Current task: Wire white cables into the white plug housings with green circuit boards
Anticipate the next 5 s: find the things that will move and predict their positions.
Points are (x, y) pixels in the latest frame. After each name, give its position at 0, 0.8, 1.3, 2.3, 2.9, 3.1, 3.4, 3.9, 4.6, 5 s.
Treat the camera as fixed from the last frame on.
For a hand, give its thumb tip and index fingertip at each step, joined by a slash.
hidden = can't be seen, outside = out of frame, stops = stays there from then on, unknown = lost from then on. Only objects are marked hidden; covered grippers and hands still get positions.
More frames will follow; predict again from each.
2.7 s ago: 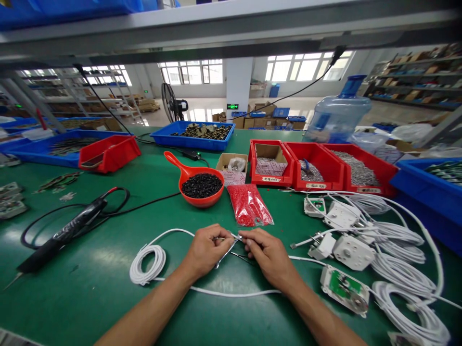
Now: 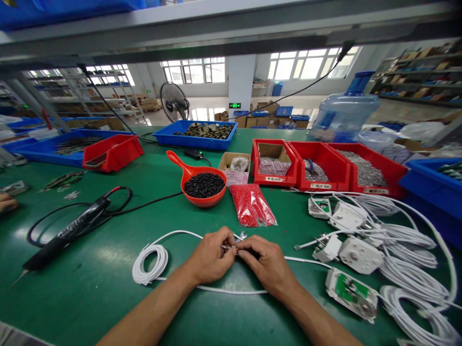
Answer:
white plug housing with green circuit board: (352, 293) (352, 293) (352, 293) (352, 293) (352, 293) (352, 293) (375, 298) outside outside hidden
black tweezers: (240, 257) (240, 257) (240, 257) (240, 257) (240, 257) (240, 257) (308, 314) hidden hidden hidden
left hand: (233, 250)/(234, 249) (234, 246)/(237, 248) (233, 246)/(236, 251) (239, 250)/(239, 255) (222, 231)/(227, 223) (240, 254)/(245, 247) (266, 274)/(266, 269) outside/(328, 345) outside outside
right hand: (240, 251)/(234, 250) (245, 245)/(242, 244) (243, 248)/(242, 249) (243, 251)/(245, 258) (329, 284)/(322, 257) (356, 313)/(338, 270) (366, 306)/(360, 263) (457, 344)/(378, 288) outside/(362, 326) unknown

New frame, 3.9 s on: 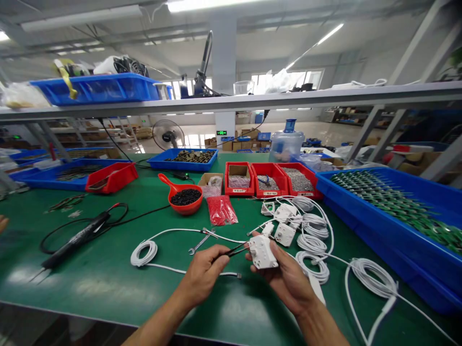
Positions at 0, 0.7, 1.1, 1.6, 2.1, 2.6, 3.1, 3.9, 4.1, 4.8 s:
white plug housing with green circuit board: (263, 252) (245, 264) (242, 293) (235, 304) (230, 297) (227, 277) (226, 235) (224, 224) (218, 227) (216, 228)
black tweezers: (234, 251) (232, 272) (230, 287) (225, 292) (226, 306) (222, 281) (226, 263) (214, 255) stops
left hand: (227, 254)/(232, 257) (229, 285)/(232, 287) (225, 286)/(223, 303) (221, 299)/(214, 316) (217, 304)/(215, 332) (216, 280)/(216, 301) (214, 264)/(212, 260) (202, 223)/(203, 225) (205, 224)/(208, 224) (205, 225)/(208, 226)
right hand: (270, 240)/(259, 232) (254, 250)/(243, 244) (242, 293)/(232, 265) (231, 302)/(226, 278) (233, 320)/(226, 284) (227, 289)/(224, 264) (229, 222)/(226, 226) (225, 219)/(225, 216) (221, 221)/(220, 217) (220, 221)/(219, 219)

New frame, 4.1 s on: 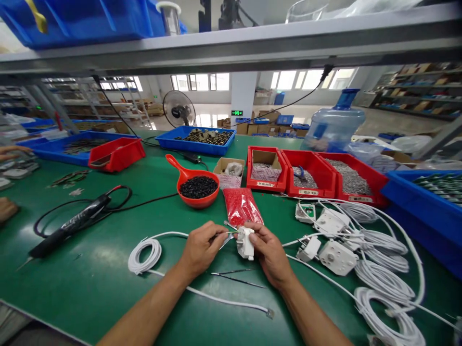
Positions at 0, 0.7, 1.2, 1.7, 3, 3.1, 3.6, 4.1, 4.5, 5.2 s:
coiled white cable: (144, 255) (143, 254) (143, 254) (142, 254) (151, 252) (153, 252) (160, 250) (164, 251) stops
left hand: (227, 234)/(230, 234) (226, 234)/(230, 236) (227, 234)/(230, 236) (230, 237)/(231, 240) (223, 243)/(232, 241) (224, 242)/(232, 238) (230, 243)/(226, 254) (231, 242)/(225, 253) (233, 245)/(225, 255) (234, 245)/(224, 255)
right hand: (252, 234)/(247, 225) (249, 233)/(245, 226) (249, 232)/(245, 226) (248, 232)/(245, 226) (237, 250)/(238, 232) (238, 250)/(239, 232) (240, 253)/(243, 234) (241, 252)/(243, 234) (243, 251)/(244, 234) (243, 258)/(245, 238)

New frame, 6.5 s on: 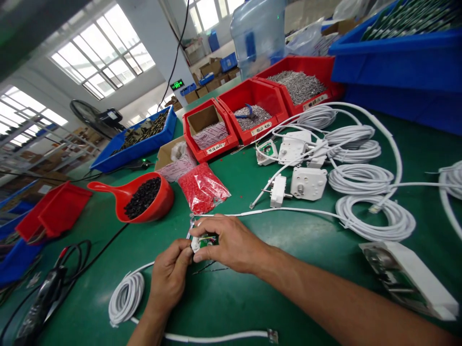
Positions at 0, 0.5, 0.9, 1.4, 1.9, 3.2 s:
coiled white cable: (127, 297) (104, 304) (88, 318) (85, 320) (93, 312) (88, 318)
white plug housing with green circuit board: (203, 242) (197, 239) (185, 252) (188, 258) (186, 252) (190, 258)
left hand: (191, 248)/(194, 252) (186, 243)/(192, 252) (174, 252)/(182, 259) (174, 258)/(181, 257) (182, 252)/(187, 255) (176, 258)/(180, 257)
right hand: (192, 262)/(189, 236) (190, 244)/(186, 226) (181, 257)/(180, 238) (175, 257)/(181, 239) (178, 265)/(175, 241) (177, 256)/(182, 239)

